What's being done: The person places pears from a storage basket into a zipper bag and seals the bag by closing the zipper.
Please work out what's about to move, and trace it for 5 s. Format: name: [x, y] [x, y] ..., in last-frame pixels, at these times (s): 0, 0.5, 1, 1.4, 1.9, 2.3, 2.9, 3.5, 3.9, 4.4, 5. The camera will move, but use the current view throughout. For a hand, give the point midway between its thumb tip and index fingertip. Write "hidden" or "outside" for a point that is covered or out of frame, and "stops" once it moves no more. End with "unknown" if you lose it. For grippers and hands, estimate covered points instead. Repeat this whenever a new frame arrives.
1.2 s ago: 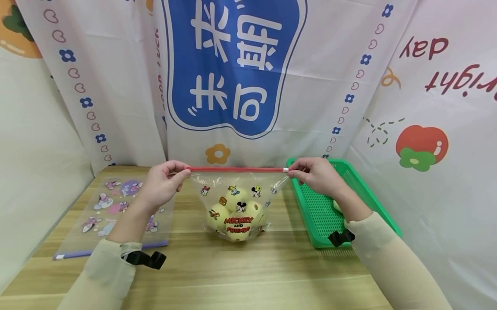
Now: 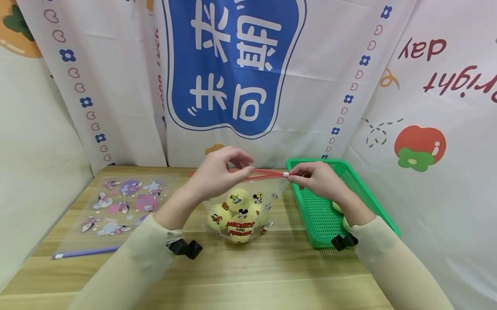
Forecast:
left hand: [246, 167] [276, 176] [280, 178] [278, 179] [270, 180] [258, 180] [240, 179] [222, 179] [208, 179] [192, 177] [188, 182]

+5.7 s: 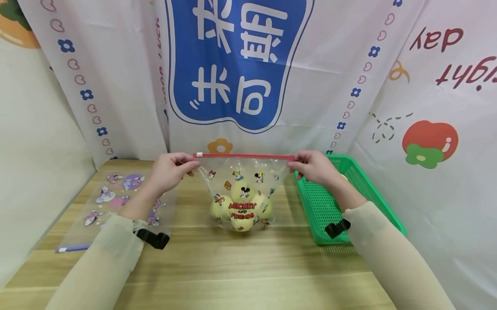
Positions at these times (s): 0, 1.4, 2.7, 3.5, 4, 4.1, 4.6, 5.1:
Mickey zipper bag with red seal, containing pears: [243, 194] [243, 161] stops
cartoon zipper bag with purple seal: [113, 204] [113, 204] [113, 204] [158, 227] [218, 229] [221, 230] [226, 229] [225, 224]
left hand: [193, 164] [201, 137] [139, 238] [196, 220] [232, 186] [235, 184] [235, 195] [230, 192]
right hand: [281, 166] [277, 142] [262, 184] [252, 189] [232, 199] [230, 201] [233, 198] [234, 192]

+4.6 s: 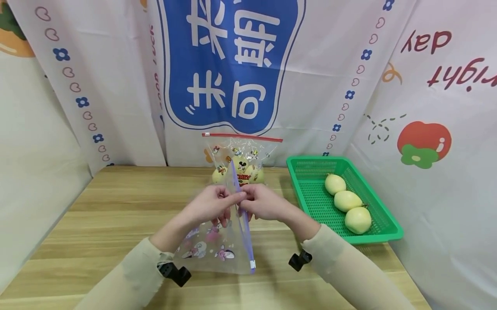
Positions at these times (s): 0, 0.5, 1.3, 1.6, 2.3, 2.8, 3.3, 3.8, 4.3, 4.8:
cartoon zipper bag with purple seal: [217, 233] [216, 227] [215, 213] [217, 218] [220, 222] [215, 223] stops
pale yellow pear: [348, 201] [348, 201] [348, 201] [348, 201] [348, 201] [348, 201] [343, 204] [342, 201] [327, 165] [293, 152]
left hand: [231, 199] [226, 196] [201, 176] [209, 179] [217, 182] [215, 185] [213, 185] [211, 183] stops
right hand: [229, 202] [230, 196] [253, 190] [249, 192] [285, 172] [332, 181] [336, 200] [334, 197] [317, 164] [283, 148]

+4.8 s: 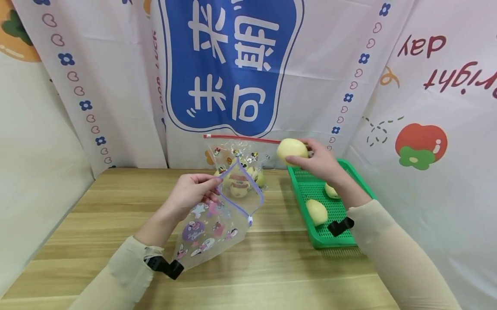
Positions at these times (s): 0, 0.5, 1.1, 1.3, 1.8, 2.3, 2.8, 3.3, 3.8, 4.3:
pale yellow pear: [292, 152] [249, 178] [240, 191] [231, 211] [221, 225] stops
right hand: [283, 149] [243, 177] [228, 192] [229, 193] [258, 176] [297, 176] [310, 192] [312, 204] [309, 207] [312, 211]

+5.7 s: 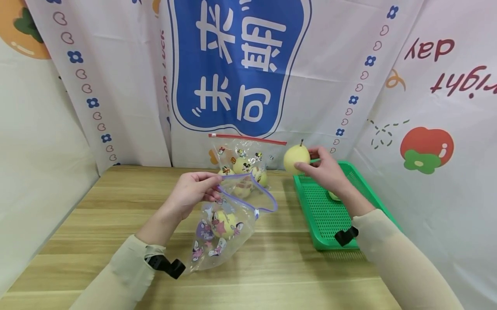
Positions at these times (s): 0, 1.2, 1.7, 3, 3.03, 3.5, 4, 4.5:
pale yellow pear: [224, 224] [220, 224] [203, 223] stops
pale yellow pear: [297, 159] [239, 194] [232, 227] stops
right hand: [293, 158] [234, 191] [241, 183] [312, 161] [314, 161] [329, 171] [332, 186] [324, 189]

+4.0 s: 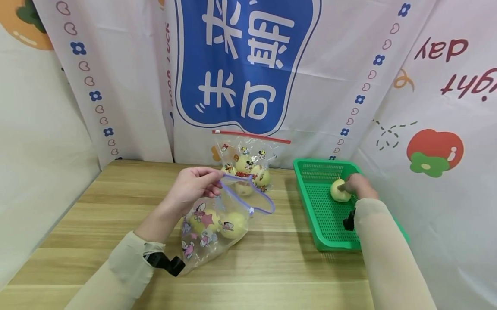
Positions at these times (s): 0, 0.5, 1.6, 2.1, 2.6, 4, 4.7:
pale yellow pear: [341, 190] [335, 193] [336, 169] [322, 159] [292, 161] [224, 204] [223, 204]
right hand: [336, 186] [327, 189] [331, 167] [316, 156] [285, 159] [240, 190] [242, 212]

